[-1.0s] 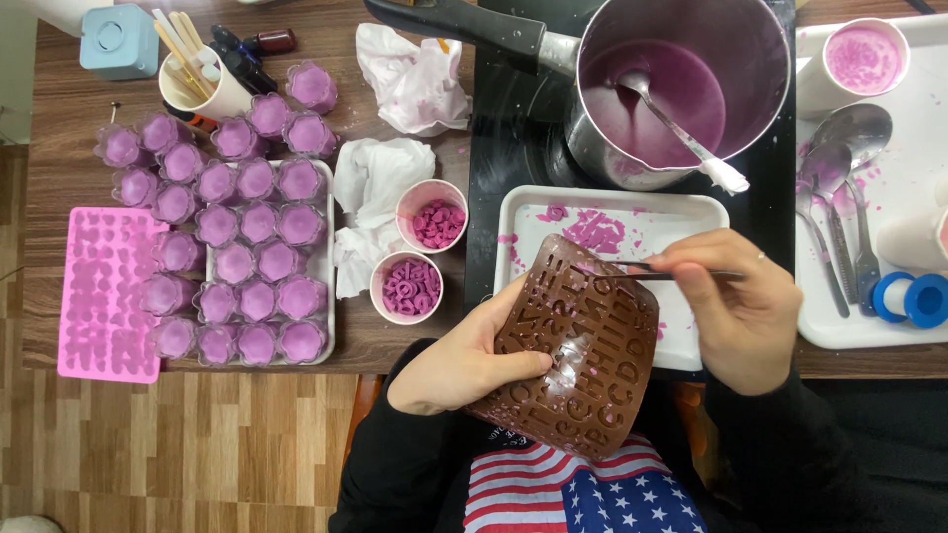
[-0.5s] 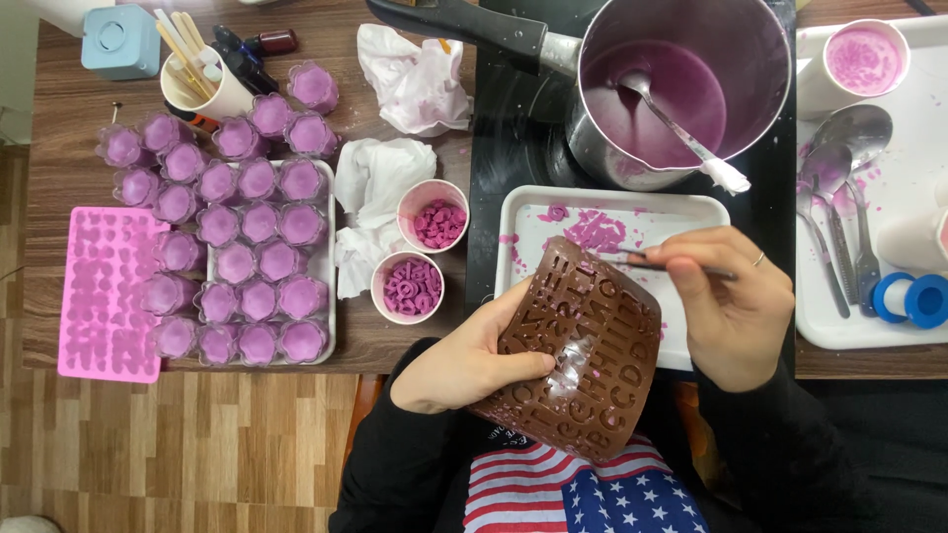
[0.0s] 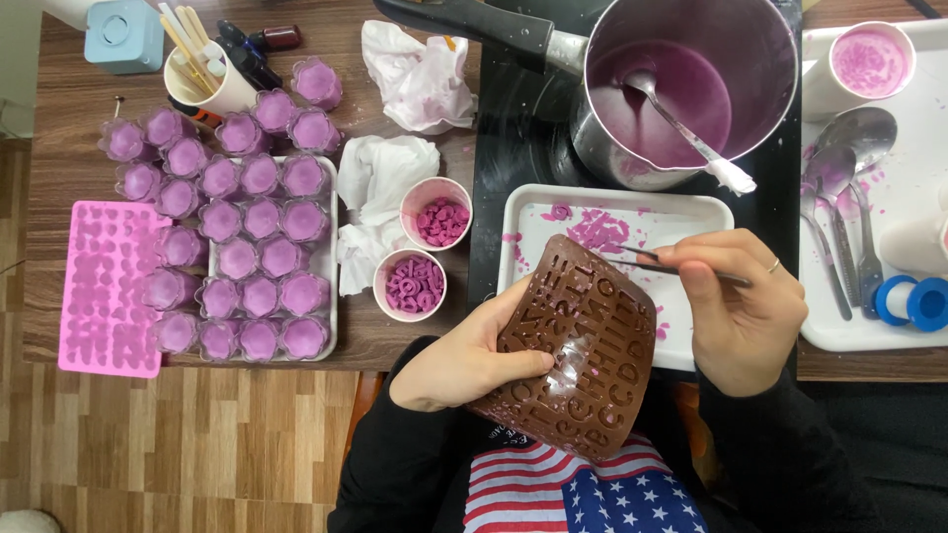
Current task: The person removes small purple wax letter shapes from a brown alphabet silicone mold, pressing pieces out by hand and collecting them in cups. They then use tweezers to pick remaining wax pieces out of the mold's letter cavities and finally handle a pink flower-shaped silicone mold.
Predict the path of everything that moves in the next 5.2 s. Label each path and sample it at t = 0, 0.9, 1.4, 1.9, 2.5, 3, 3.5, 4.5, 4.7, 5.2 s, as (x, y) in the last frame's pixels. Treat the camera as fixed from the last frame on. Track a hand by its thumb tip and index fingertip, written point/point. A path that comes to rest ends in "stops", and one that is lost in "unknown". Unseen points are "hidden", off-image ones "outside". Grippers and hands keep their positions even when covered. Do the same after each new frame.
brown alphabet silicone mold: (570, 348) (581, 271) (598, 264) (470, 296) (332, 241) (325, 172) (366, 115) (324, 109) (298, 106) (298, 106)
metal tweezers: (670, 265) (708, 275) (736, 270) (591, 246) (404, 174) (390, 115) (397, 111) (409, 104) (327, 143) (179, 243)
left hand: (551, 365)/(572, 277) (554, 305)/(544, 217) (544, 313)/(524, 217) (406, 316)/(377, 224) (272, 270)/(242, 200) (279, 237)/(248, 181) (340, 176)/(321, 134) (301, 193)/(288, 152) (243, 222)/(232, 184) (107, 361)/(91, 338)
right hand: (680, 258)/(667, 256) (678, 282)/(656, 252) (676, 269)/(660, 226) (546, 272)/(529, 229) (369, 203)/(366, 170) (362, 135)/(358, 111) (411, 111)/(412, 51) (381, 131)/(385, 95) (294, 175)/(291, 144) (168, 281)/(175, 279)

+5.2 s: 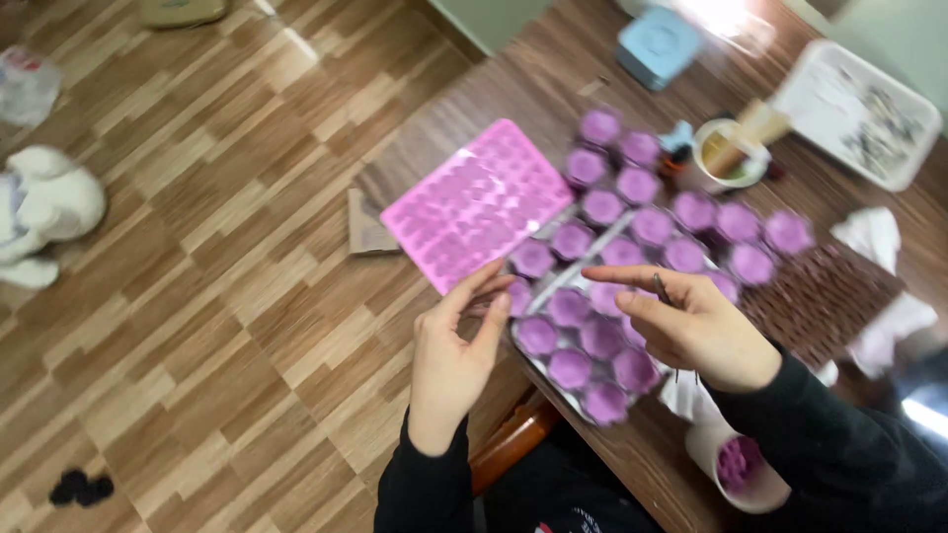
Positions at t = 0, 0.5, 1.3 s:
metal tweezers: (661, 289) (571, 184) (557, 172)
left hand: (505, 299)/(496, 257) (445, 270)/(384, 250) (436, 263)/(414, 246)
right hand: (621, 302)/(587, 279) (544, 196)/(542, 180) (541, 185)/(531, 175)

